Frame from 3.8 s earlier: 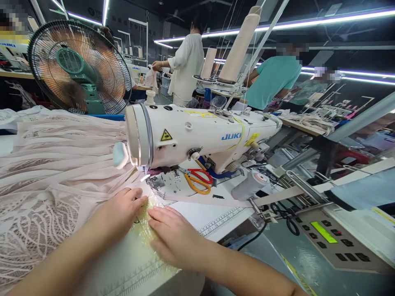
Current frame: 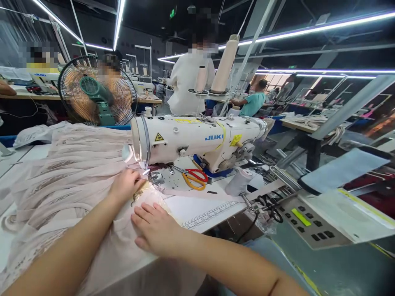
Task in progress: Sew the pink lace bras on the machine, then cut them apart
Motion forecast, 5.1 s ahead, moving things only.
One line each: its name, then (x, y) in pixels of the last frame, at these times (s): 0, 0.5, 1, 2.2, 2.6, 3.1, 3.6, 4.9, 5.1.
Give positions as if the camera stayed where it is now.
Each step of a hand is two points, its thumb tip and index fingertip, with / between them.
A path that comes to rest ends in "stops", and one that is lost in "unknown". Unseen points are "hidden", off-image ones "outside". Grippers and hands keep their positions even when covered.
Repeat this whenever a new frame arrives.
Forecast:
pink lace bra: (102, 238) (108, 231) (98, 237) (113, 227) (102, 210) (88, 213) (85, 208) (72, 197) (72, 194)
right hand: (131, 244)/(131, 217) (135, 237)/(131, 209) (138, 229)/(135, 207) (156, 215)/(153, 203) (154, 218)/(151, 204) (155, 217)/(153, 203) (155, 217)/(153, 202) outside (184, 271)/(183, 265)

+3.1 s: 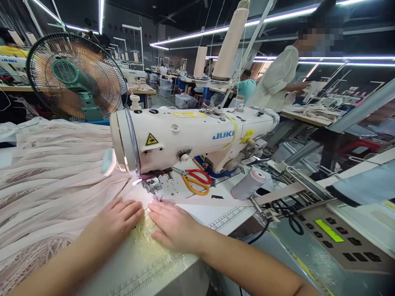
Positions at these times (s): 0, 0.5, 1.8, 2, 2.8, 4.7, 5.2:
pink lace bra: (59, 244) (55, 235) (39, 219) (37, 216) (37, 221) (49, 199) (49, 199)
pink lace bra: hidden hidden hidden hidden outside (32, 262) (16, 275)
left hand: (133, 218)/(145, 213) (125, 208)/(140, 204) (59, 271)/(69, 241) (56, 264)/(65, 234) (55, 267)/(66, 239) unknown
right hand: (151, 235)/(148, 215) (150, 235)/(148, 214) outside (188, 291)/(186, 281) (197, 283)/(188, 285) (138, 213)/(135, 215) (164, 249)/(157, 241)

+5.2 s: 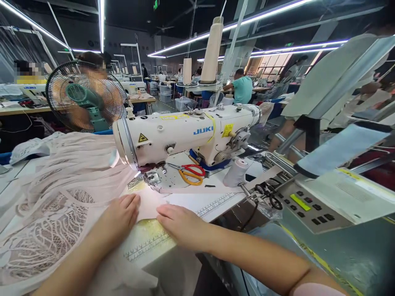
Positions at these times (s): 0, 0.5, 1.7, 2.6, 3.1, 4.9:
pink lace bra: (59, 238) (58, 232) (74, 209) (69, 212) (65, 217) (74, 265)
left hand: (137, 208)/(141, 199) (144, 192)/(142, 184) (139, 199)/(143, 198) (129, 195)/(143, 192) (126, 195)/(141, 192) unknown
right hand: (163, 227)/(158, 222) (158, 224)/(151, 212) (149, 219)/(146, 216) (151, 219)/(147, 218) (151, 220)/(146, 217) (151, 206)/(147, 206)

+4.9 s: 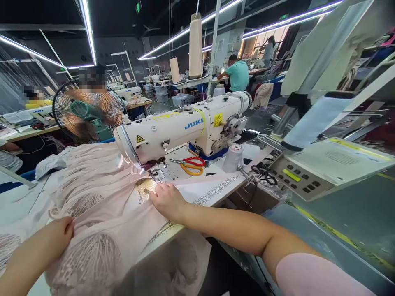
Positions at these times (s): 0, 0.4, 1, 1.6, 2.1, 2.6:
pink lace bra: (102, 251) (116, 240) (113, 233) (111, 228) (115, 229) (102, 224)
right hand: (158, 199)/(155, 200) (147, 217)/(145, 212) (143, 219)/(140, 204) (163, 210)/(157, 201) (164, 208)/(159, 200) (161, 211)/(157, 196)

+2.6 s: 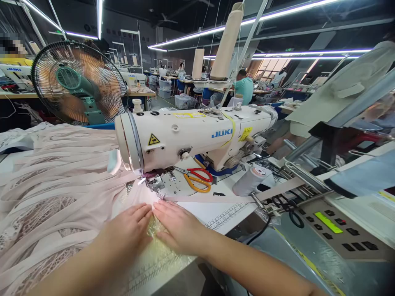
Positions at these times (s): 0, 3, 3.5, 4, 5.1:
pink lace bra: (65, 251) (50, 217) (54, 216) (56, 244) (54, 288)
left hand: (144, 227)/(153, 213) (66, 167)/(57, 168) (70, 174)/(58, 179) (53, 217)/(59, 209) (33, 190)/(35, 183)
right hand: (155, 235)/(151, 211) (160, 228)/(153, 211) stops

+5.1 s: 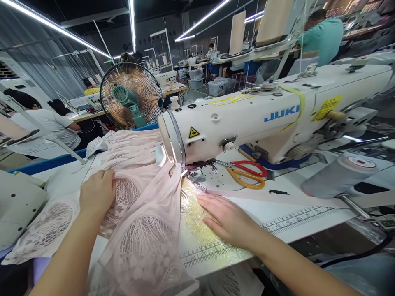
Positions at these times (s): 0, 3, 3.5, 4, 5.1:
pink lace bra: hidden outside (148, 212) (124, 203) (124, 207)
right hand: (204, 217)/(196, 202) (312, 294)/(295, 274) (201, 205)/(198, 202) (187, 211)/(185, 208) (208, 239)/(201, 219)

